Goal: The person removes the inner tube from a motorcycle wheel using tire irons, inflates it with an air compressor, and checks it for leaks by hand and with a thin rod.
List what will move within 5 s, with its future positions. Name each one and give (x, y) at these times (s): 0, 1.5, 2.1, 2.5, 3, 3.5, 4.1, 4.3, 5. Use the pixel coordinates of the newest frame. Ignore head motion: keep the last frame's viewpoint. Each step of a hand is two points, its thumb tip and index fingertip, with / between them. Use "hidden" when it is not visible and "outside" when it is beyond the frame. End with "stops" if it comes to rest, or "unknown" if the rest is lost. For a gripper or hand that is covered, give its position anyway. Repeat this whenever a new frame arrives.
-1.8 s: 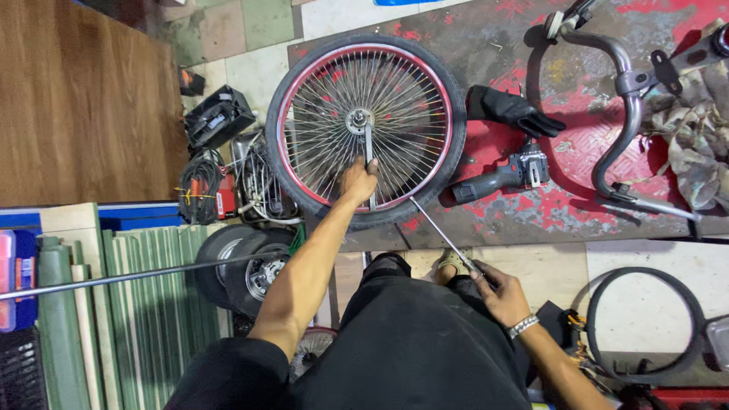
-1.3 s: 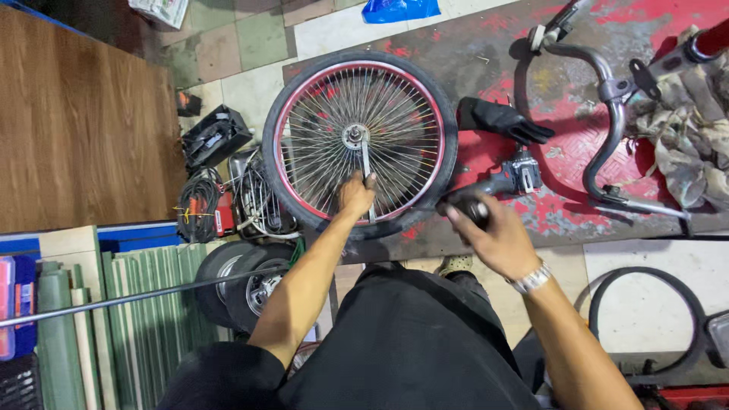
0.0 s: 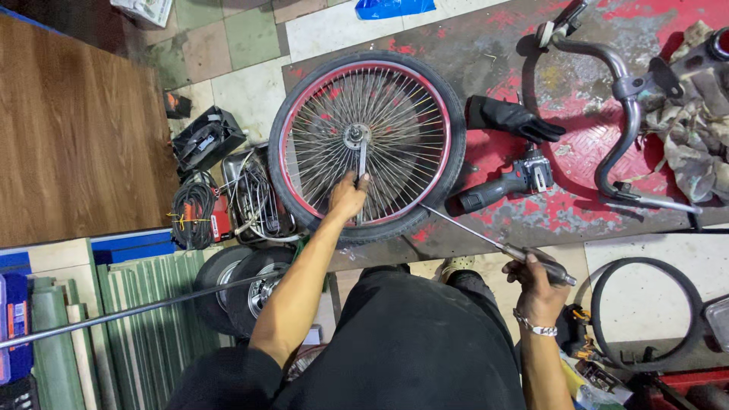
long screwdriver with dark handle: (501, 246) (504, 242) (463, 139) (510, 220) (494, 241) (483, 254) (472, 257) stops
left hand: (366, 177)/(354, 175) (375, 187)/(357, 180) (373, 197)/(358, 190) (367, 196)/(350, 188) (357, 179)/(347, 183) (365, 187)/(354, 183) (356, 192)/(347, 177) stops
right hand: (530, 257)/(526, 253) (498, 248)/(499, 242) (452, 124)/(468, 135) (545, 219)/(533, 222) (510, 257)/(519, 249) (498, 280)/(508, 282) (494, 280)/(495, 270) (497, 282)/(500, 272) (486, 277)/(485, 264)

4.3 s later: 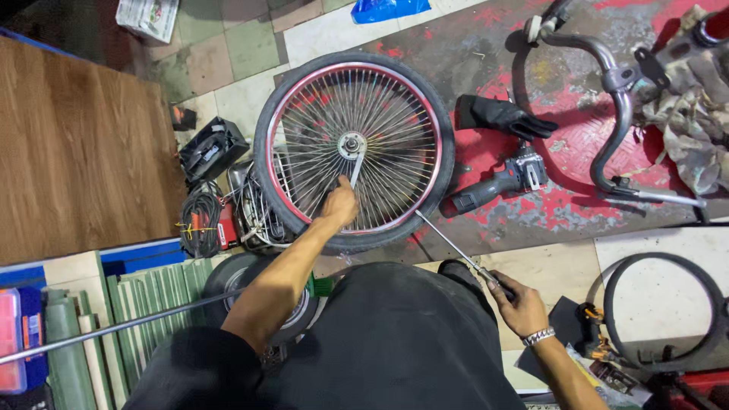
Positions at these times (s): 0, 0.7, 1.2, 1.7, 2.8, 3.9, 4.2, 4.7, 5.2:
long screwdriver with dark handle: (467, 259) (463, 256) (421, 152) (456, 153) (554, 184) (545, 204) stops
flat steel tire iron: (354, 179) (353, 175) (353, 175) (357, 186) (328, 181) (435, 236) (439, 240) (440, 243) (433, 196)
left hand: (349, 200)/(340, 184) (349, 197)/(340, 182) (345, 194)/(334, 177) (355, 202)/(342, 187) (331, 196)/(323, 190) (401, 234)/(378, 211) (394, 252)/(387, 217) (401, 254)/(390, 224) (387, 249)/(371, 225)
right hand: (491, 286)/(495, 275) (482, 280)/(481, 267) (398, 141)/(417, 131) (453, 130)/(469, 140) (538, 194)/(569, 177) (444, 252)/(437, 253) (447, 250)/(445, 257) (446, 253)/(453, 253) (410, 213)/(419, 215)

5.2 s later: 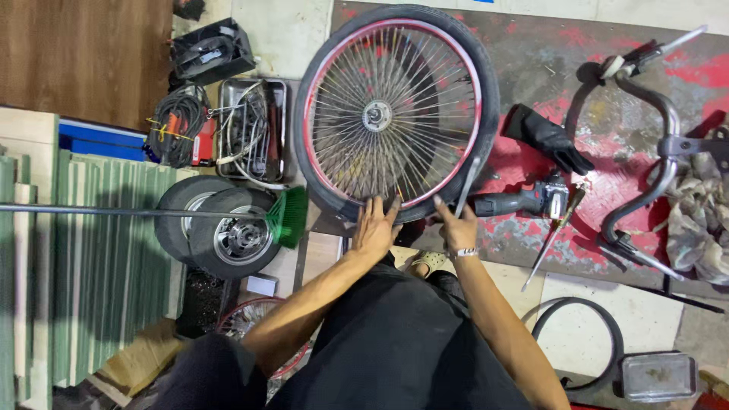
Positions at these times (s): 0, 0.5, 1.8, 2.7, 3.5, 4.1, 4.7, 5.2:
red-rimmed spoked wheel with black tire: (391, 115) (386, 119) (386, 119) (382, 117) (372, 117) stops
flat steel tire iron: (466, 191) (452, 200) (435, 230) (411, 152) (481, 217) (462, 225) (452, 202) (473, 162)
left hand: (400, 227)/(393, 197) (404, 218)/(410, 215) (413, 216)/(414, 212) (398, 213)/(397, 215) (411, 204)/(410, 204) (403, 204)/(402, 202) (404, 207)/(406, 207) (376, 206)/(380, 205)
right hand: (438, 200)/(443, 205) (449, 215)/(441, 226) (440, 241)/(443, 249) (403, 165)/(414, 164) (484, 216)/(479, 212) (466, 225)/(462, 216) (442, 198)/(443, 204) (478, 153)/(472, 166)

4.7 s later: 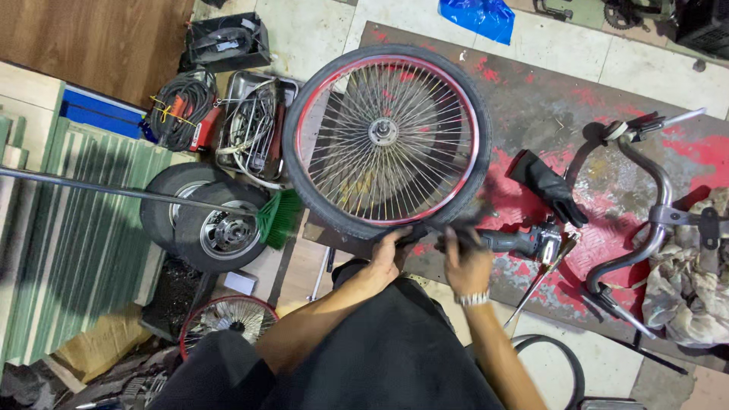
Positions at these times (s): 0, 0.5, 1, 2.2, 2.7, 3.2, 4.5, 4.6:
red-rimmed spoked wheel with black tire: (386, 139) (390, 141) (386, 139) (382, 137) (368, 145) stops
flat steel tire iron: (458, 237) (479, 199) (469, 249) (469, 192) (464, 242) (457, 243) (456, 248) (447, 245)
left hand: (406, 232)/(407, 231) (380, 227)/(383, 226) (398, 227)/(400, 227) (374, 227)/(372, 224) (382, 227)/(387, 226) (383, 227)/(386, 224) (382, 232)/(383, 226) (381, 233)/(381, 227)
right hand: (450, 232)/(448, 237) (485, 191)/(477, 202) (472, 248)/(471, 251) (477, 178)/(472, 190) (468, 238)/(466, 237) (456, 239)/(455, 240) (447, 241)/(448, 238) (457, 245)/(452, 242)

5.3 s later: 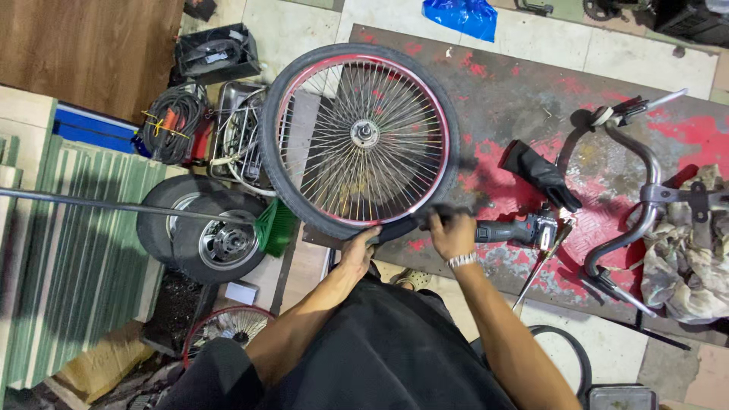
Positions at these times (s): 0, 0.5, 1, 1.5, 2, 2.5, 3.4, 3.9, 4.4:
flat steel tire iron: (444, 213) (440, 250) (432, 252) (420, 155) (464, 224) (448, 242) (417, 181) (459, 194) (448, 245)
left hand: (377, 231)/(376, 226) (371, 228)/(363, 218) (379, 227)/(379, 223) (374, 228)/(375, 225) (345, 222)/(344, 221) (384, 226)/(383, 224) (371, 226)/(373, 222) (348, 218)/(338, 218) (353, 218)/(356, 216)
right hand: (432, 211)/(435, 212) (442, 240)/(451, 235) (431, 246)/(424, 237) (397, 158)/(418, 175) (478, 212)/(466, 218) (450, 230)/(442, 238) (404, 174)/(416, 181) (470, 170)/(458, 188) (449, 236)/(445, 236)

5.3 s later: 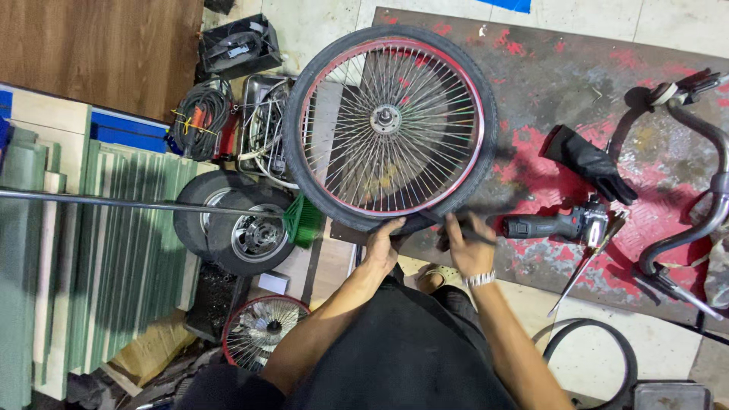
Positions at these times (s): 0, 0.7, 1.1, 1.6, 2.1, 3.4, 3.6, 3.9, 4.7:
red-rimmed spoked wheel with black tire: (388, 126) (387, 126) (394, 129) (406, 153) (419, 135) stops
flat steel tire iron: (461, 228) (492, 202) (515, 241) (507, 269) (501, 271) (421, 246) (440, 246) (473, 211) (478, 201)
left hand: (398, 223)/(399, 218) (401, 220)/(405, 217) (415, 221)/(416, 214) (396, 252)/(392, 244) (407, 229)/(408, 221) (411, 232)/(418, 234) (411, 231)/(416, 229) (412, 232)/(414, 230) (424, 237)/(428, 236)
right hand: (448, 217)/(448, 223) (499, 186)/(487, 196) (528, 230)/(514, 234) (526, 257)/(505, 259) (506, 267)/(496, 261) (413, 246)/(420, 241) (426, 236)/(434, 236) (454, 196)/(464, 217) (494, 164)/(499, 172)

